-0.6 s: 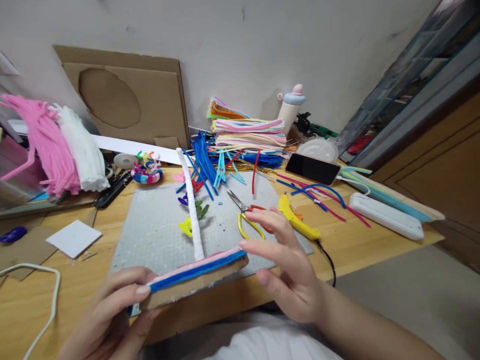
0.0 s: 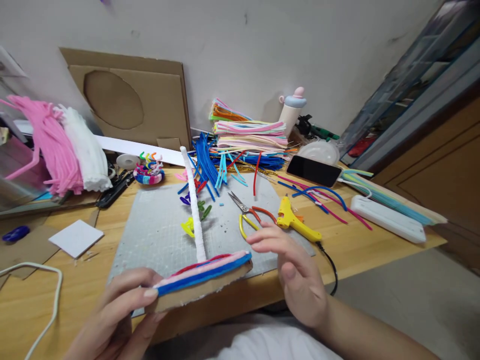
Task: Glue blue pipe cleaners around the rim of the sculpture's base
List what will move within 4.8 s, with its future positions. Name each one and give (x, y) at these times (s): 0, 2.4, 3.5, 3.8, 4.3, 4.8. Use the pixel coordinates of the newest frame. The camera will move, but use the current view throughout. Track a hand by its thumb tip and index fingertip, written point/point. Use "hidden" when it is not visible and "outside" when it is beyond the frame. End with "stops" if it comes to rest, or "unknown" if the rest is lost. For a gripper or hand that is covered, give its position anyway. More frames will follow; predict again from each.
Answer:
pipe cleaner sculpture on round base: (201, 272) (219, 278) (188, 268) (189, 260) (193, 260) (194, 262)
blue pipe cleaner: (191, 281) (218, 314) (231, 298) (215, 298) (231, 298) (236, 296)
right hand: (285, 267)/(255, 252) (260, 304)/(243, 290) (238, 279)/(228, 274) (233, 279)/(223, 272) (269, 236)/(258, 236) (295, 217)/(302, 228)

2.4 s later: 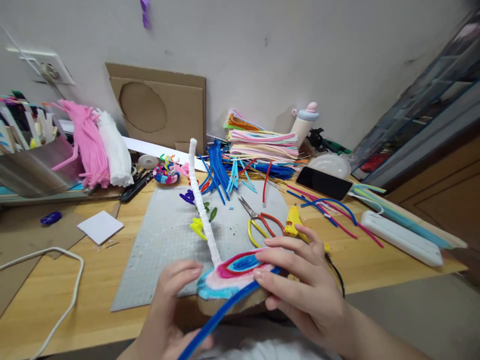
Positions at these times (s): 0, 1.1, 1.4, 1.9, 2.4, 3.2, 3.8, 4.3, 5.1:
pipe cleaner sculpture on round base: (234, 270) (203, 261) (204, 254) (207, 255) (207, 256) (196, 216) (191, 210) (191, 212) (190, 215)
blue pipe cleaner: (229, 305) (239, 296) (224, 292) (241, 293) (245, 292) (232, 251) (223, 238) stops
right hand: (271, 296)/(255, 283) (248, 277)/(239, 270) (243, 276)/(235, 267) (279, 239)/(268, 239) (305, 223)/(311, 235) (296, 237)/(296, 243) (283, 249)/(285, 256) (231, 203)/(231, 201) (204, 163)/(208, 160)

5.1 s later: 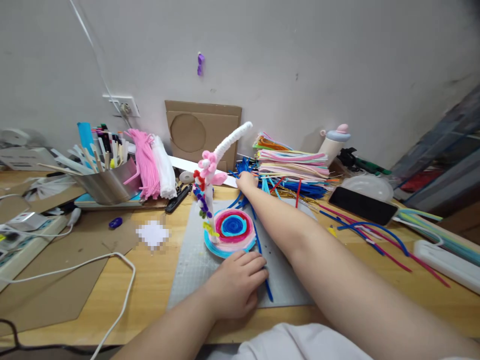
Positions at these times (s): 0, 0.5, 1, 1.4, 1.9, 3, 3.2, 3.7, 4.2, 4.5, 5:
blue pipe cleaner: hidden (277, 191) (347, 308) (347, 330) (351, 341) (328, 323) (336, 324) (333, 321) (343, 331) (344, 332) (335, 328)
left hand: (258, 292)/(271, 278) (270, 302)/(283, 294) (288, 272)/(291, 277) (279, 258)/(281, 251) (280, 260)/(279, 255) (274, 264)/(284, 266) (274, 267)/(292, 262) (279, 266)/(281, 270) (282, 271)/(282, 276) (286, 273)/(286, 277) (279, 271)/(284, 273)
right hand: (236, 178)/(240, 175) (264, 150)/(261, 157) (304, 253)/(295, 254) (288, 252)/(284, 250) (285, 263)/(286, 266) (283, 260)/(286, 265) (281, 266)/(287, 270) (283, 268)/(290, 275) (284, 267)/(291, 281) (285, 268)/(290, 284) (284, 271)/(288, 278)

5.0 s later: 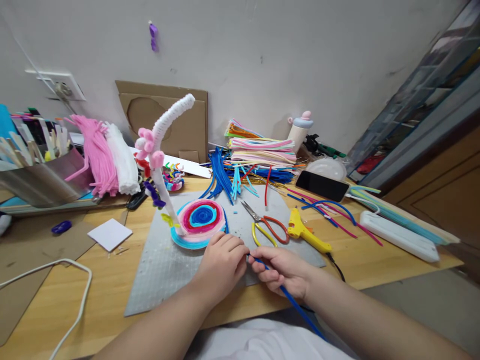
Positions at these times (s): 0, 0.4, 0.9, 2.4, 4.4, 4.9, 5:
blue pipe cleaner: (227, 228) (227, 228) (228, 229) (228, 229) (221, 256) stops
blue pipe cleaner: (291, 299) (249, 264) (250, 266) (293, 310) (171, 322) (188, 317) (192, 317)
blue pipe cleaner: hidden hidden hidden hidden hidden (258, 138) (255, 154)
left hand: (244, 256)/(249, 257) (245, 259)/(247, 263) (244, 259)/(247, 264) (246, 264)/(248, 267) (147, 305)/(158, 290) unknown
right hand: (249, 255)/(252, 261) (247, 268)/(258, 270) (248, 268)/(259, 272) (253, 265)/(259, 270) (219, 194)/(221, 190) (284, 148)/(277, 141) unknown

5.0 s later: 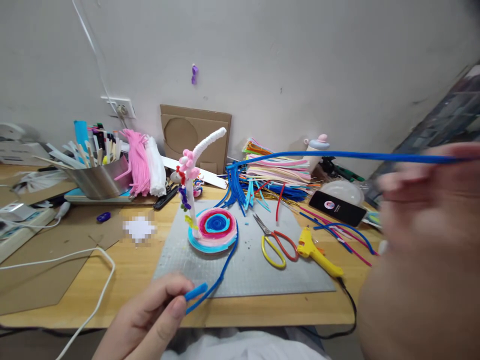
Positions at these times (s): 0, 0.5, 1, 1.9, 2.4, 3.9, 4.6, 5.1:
blue pipe cleaner: (210, 297) (228, 293) (218, 300) (221, 298) (222, 274) (225, 271) (216, 276) (206, 282)
blue pipe cleaner: (271, 173) (244, 276) (229, 282) (279, 335) (233, 300) (268, 324) (260, 317) (303, 292)

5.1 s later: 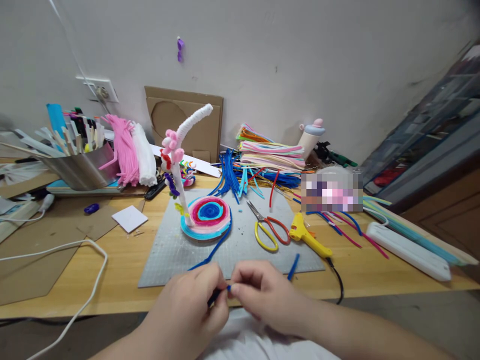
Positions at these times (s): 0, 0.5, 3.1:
blue pipe cleaner: (195, 267) (192, 269) (212, 290)
blue pipe cleaner: (291, 272) (233, 295) (138, 288)
left hand: (216, 291)/(217, 301) (216, 295)/(219, 306) (219, 251)/(230, 243)
right hand: (234, 293)/(241, 298) (237, 311)/(254, 317) (201, 265)/(196, 262)

